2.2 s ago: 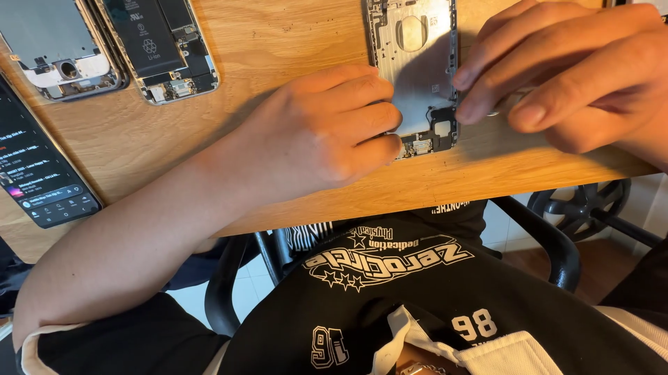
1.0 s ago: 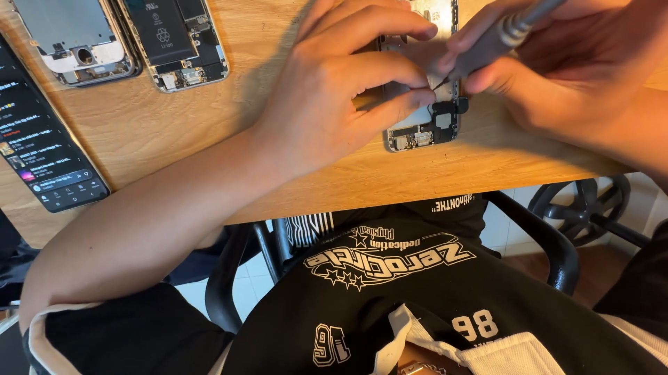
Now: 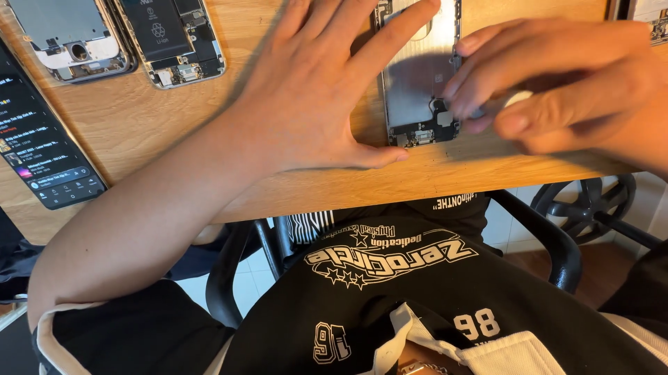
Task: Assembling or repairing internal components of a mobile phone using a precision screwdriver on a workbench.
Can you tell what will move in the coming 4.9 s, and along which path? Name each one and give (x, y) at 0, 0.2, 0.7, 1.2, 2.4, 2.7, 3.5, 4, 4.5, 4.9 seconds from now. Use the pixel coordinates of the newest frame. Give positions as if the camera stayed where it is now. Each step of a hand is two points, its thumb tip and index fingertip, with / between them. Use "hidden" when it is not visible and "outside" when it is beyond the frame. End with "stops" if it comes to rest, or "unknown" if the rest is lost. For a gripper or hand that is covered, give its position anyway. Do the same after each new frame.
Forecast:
gray precision screwdriver: (493, 108) (480, 98) (473, 99) (482, 103) (495, 35) (499, 27) (461, 97) (476, 118) (478, 114) (471, 118)
left hand: (407, 164)/outside (408, 159)/(425, 2) (406, 162)/outside (406, 158)/outside (423, 145)/(425, 25) (433, 87)/(423, 75) (401, 50)/(403, 39) (419, 142)/(450, 42) (412, 162)/(442, 38) (409, 162)/(441, 36)
right hand: (482, 129)/(494, 121) (477, 131)/(491, 118) (489, 103)/(480, 108) (491, 103)/(498, 113) (468, 73)/(480, 40) (478, 63)/(460, 48) (446, 129)/(454, 82) (501, 146)/(486, 137) (490, 126)/(494, 127) (491, 131)/(484, 131)

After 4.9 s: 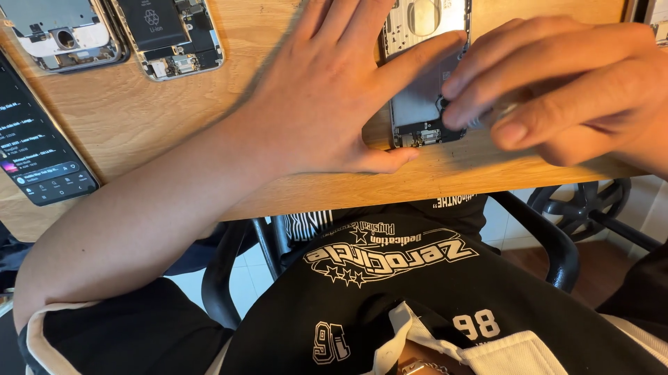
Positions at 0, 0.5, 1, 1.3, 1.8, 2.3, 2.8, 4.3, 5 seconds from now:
gray precision screwdriver: (484, 117) (482, 118) (476, 89) (511, 50) (533, 56) (504, 89) (512, 104) (506, 94) (525, 48)
left hand: (415, 161)/(456, 29) (419, 163)/(459, 34) (417, 161)/(457, 31) (436, 130)/(460, 64) (415, 52)/(417, 47) (422, 123)/(449, 27) (423, 139)/(448, 25) (424, 132)/(449, 19) (418, 133)/(448, 26)
right hand: (505, 131)/(498, 131) (519, 114)/(512, 119) (485, 116)/(485, 86) (476, 112)/(552, 11) (513, 83)/outside (497, 109)/(526, 94) (562, 141)/(531, 118) (567, 117)/(535, 119) (496, 87)/(512, 66)

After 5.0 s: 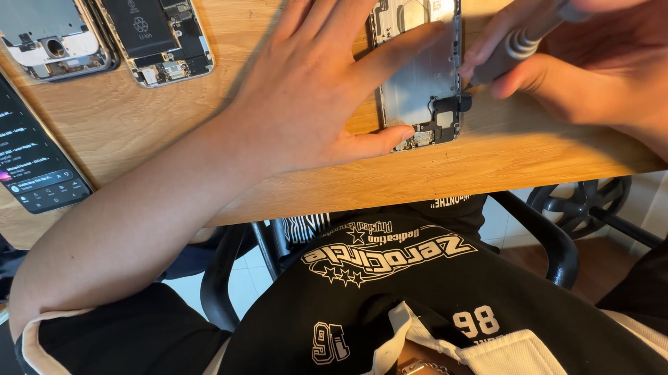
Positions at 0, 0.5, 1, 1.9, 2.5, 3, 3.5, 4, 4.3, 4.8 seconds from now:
gray precision screwdriver: (519, 45) (512, 32) (461, 120) (463, 144) (466, 139) (466, 159) (453, 146) (466, 140) (456, 140) (460, 101)
left hand: (413, 133)/(441, 24) (437, 95)/(433, 81) (433, 86)/(433, 10) (419, 121)/(437, 13) (419, 115)/(440, 13) (425, 118)/(448, 10) (429, 120)/(445, 11) (425, 118)/(442, 15) (423, 121)/(441, 15) (418, 118)/(436, 20)
right hand: (490, 85)/(505, 63) (471, 68)/(474, 43) (454, 145)/(475, 127) (458, 178)/(463, 162) (483, 181)/(500, 174) (482, 190)/(475, 184) (487, 178)/(473, 181) (489, 158)/(479, 159) (465, 149)/(469, 166) (453, 146)/(453, 136)

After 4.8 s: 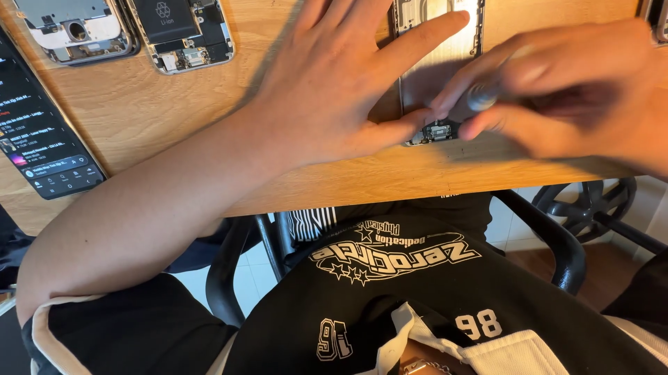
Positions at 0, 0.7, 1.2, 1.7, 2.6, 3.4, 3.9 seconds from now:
gray precision screwdriver: (480, 97) (473, 104) (466, 120) (475, 146) (475, 132) (470, 127) (517, 38)
left hand: (434, 115)/(459, 17) (431, 40)/(434, 34) (437, 108)/(452, 9) (436, 114)/(452, 16) (437, 113)/(454, 17) (440, 117)/(453, 18) (435, 119)/(459, 46)
right hand: (471, 142)/(472, 131) (493, 119)/(493, 92) (465, 133)/(473, 131) (475, 180)/(460, 144) (498, 171)/(503, 157) (468, 185)/(487, 149) (478, 70)/(475, 58)

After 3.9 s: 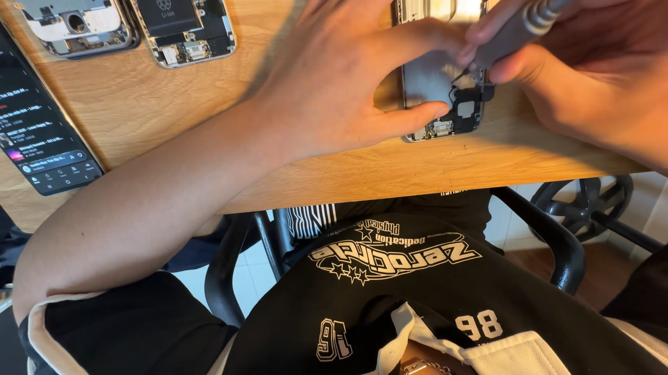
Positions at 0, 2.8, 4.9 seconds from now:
gray precision screwdriver: (522, 28) (445, 135) (479, 92)
open silver phone chassis without battery: (441, 51) (447, 38) (450, 45)
left hand: (438, 112)/(463, 37) (415, 54)/(424, 6) (437, 39)/(435, 35)
right hand: (482, 62)/(479, 49) (449, 142)/(452, 150) (484, 86)/(508, 63)

